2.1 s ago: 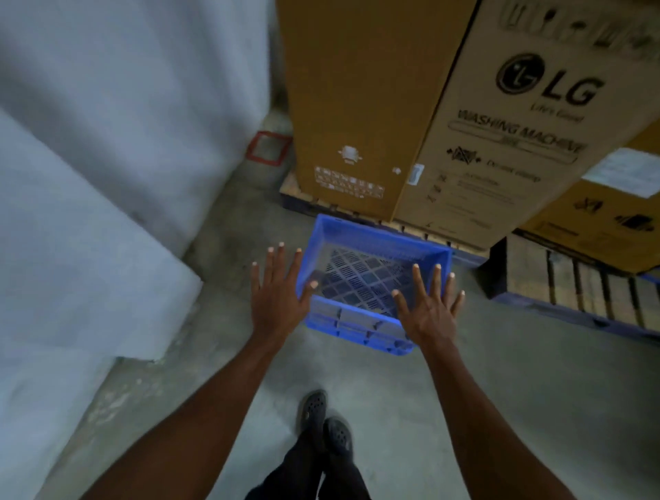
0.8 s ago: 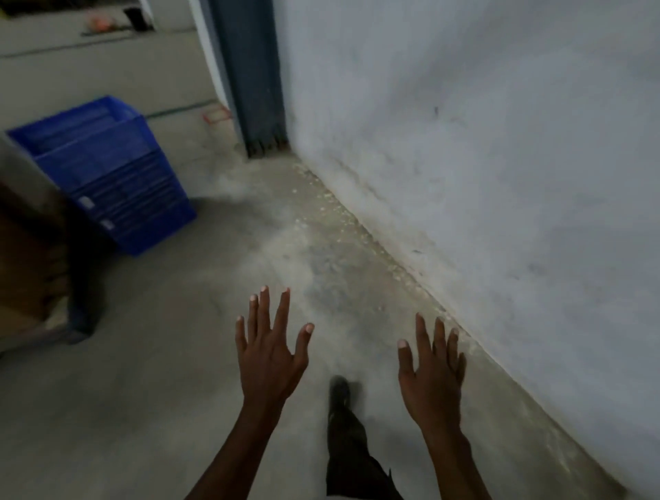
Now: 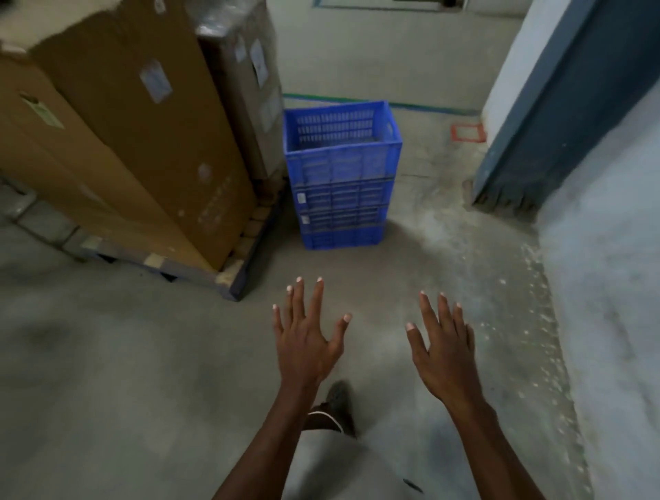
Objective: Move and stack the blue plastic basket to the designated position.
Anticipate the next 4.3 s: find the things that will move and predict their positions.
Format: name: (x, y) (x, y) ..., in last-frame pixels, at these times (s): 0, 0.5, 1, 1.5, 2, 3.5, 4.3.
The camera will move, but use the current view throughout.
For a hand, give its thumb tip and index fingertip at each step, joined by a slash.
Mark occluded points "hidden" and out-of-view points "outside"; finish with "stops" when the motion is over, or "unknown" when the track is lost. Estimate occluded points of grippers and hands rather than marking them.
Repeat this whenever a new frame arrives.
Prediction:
blue plastic basket: (342, 143) (342, 143) (342, 143) (341, 143) (344, 154) (275, 138) (231, 424)
left hand: (344, 314)/(317, 279) (341, 170)/(324, 152) (320, 120)/(306, 113) (296, 119)/(283, 119) (289, 121)/(292, 133) (200, 146)/(216, 158) outside
right hand: (413, 326)/(427, 294) (391, 180)/(401, 163) (375, 123)/(379, 119) (375, 117)/(383, 112) (388, 114)/(388, 127) (288, 51)/(295, 65) (105, 315)/(145, 319)

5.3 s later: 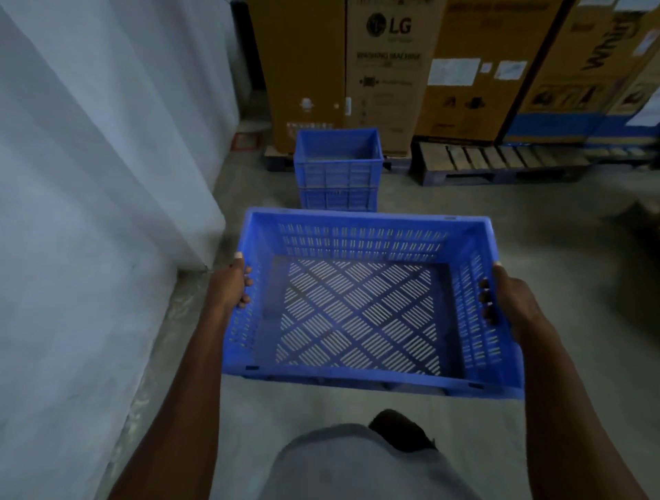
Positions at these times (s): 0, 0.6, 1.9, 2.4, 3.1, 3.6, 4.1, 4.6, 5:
blue plastic basket: (369, 304) (350, 151) (336, 115) (336, 119) (341, 124) (341, 123) (333, 128) stops
left hand: (239, 254)/(252, 271) (263, 126)/(272, 141) (288, 101)/(294, 107) (290, 108)/(294, 113) (295, 118)/(297, 120) (295, 113)/(296, 121) (303, 95)/(295, 90) (279, 104)/(263, 101) (257, 185)/(232, 192)
right hand: (495, 263)/(479, 288) (426, 118)/(419, 137) (381, 100)/(378, 109) (379, 105)/(376, 114) (384, 107)/(381, 118) (382, 103)/(381, 119) (367, 94)/(374, 91) (319, 89)/(318, 84) (268, 150)/(251, 147)

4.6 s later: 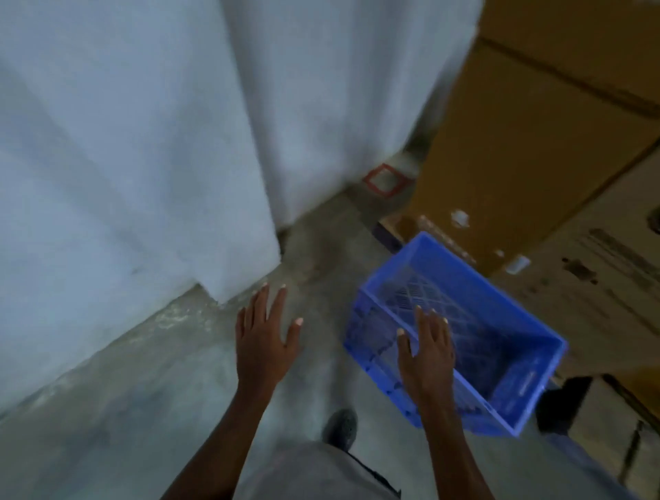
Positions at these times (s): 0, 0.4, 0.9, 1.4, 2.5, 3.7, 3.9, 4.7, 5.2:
left hand: (297, 320)/(281, 291) outside unknown
right hand: (402, 333)/(419, 310) (91, 495)/(111, 428) outside unknown

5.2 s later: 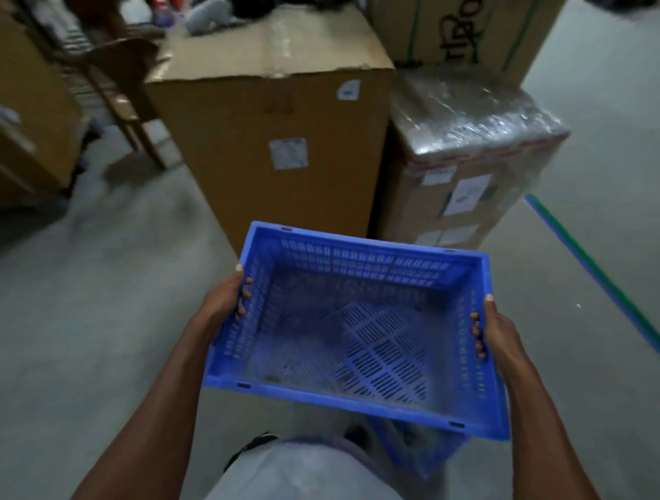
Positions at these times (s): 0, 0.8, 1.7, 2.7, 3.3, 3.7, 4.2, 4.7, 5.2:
blue plastic basket: (361, 328) outside outside hidden hidden hidden hidden hidden hidden
left hand: (240, 263)/(253, 283) outside unknown
right hand: (490, 295)/(472, 319) outside/(3, 413) outside unknown

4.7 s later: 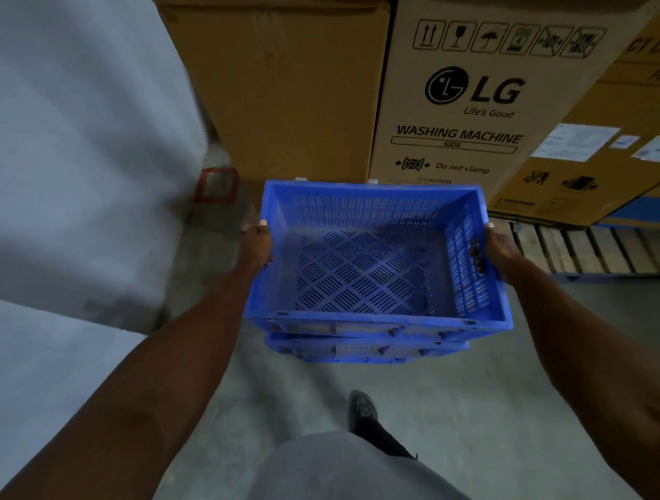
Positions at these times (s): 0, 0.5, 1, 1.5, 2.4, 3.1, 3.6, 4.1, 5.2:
blue plastic basket: (376, 260) (372, 269) (370, 271) stops
left hand: (262, 221)/(267, 239) (257, 230)/(266, 251) (255, 233)/(262, 254) (275, 251)/(256, 224) (182, 450)/(121, 443) unknown
right hand: (490, 222)/(473, 245) (485, 230)/(471, 252) (483, 234)/(470, 256) (478, 242)/(491, 238) (241, 391)/(242, 329) unknown

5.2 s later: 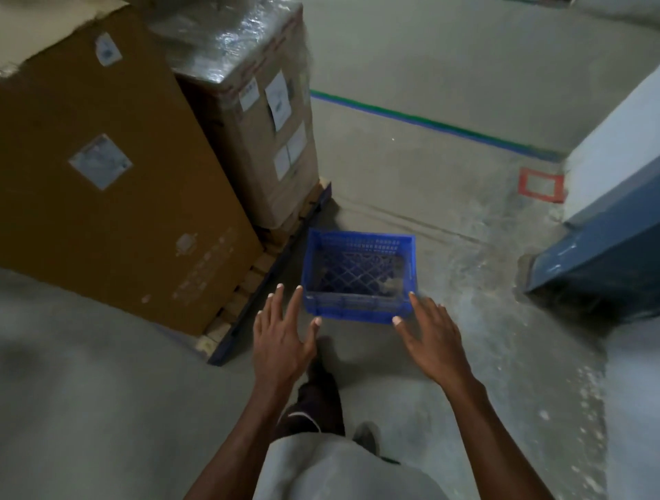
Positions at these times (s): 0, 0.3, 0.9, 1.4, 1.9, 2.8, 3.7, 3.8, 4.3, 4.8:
dirty blue plastic basket: (360, 271) (360, 271) (360, 271) (362, 272) (380, 241) (513, 264) outside outside hidden hidden
left hand: (316, 318)/(298, 287) (318, 250)/(307, 236) (316, 259)/(302, 256) (312, 246)/(312, 259) (319, 210)/(318, 219) (490, 145)/(471, 164) outside unknown
right hand: (401, 318)/(415, 293) (380, 261)/(391, 250) (405, 265)/(419, 268) (409, 255)/(410, 266) (445, 220)/(441, 233) outside/(627, 369) unknown

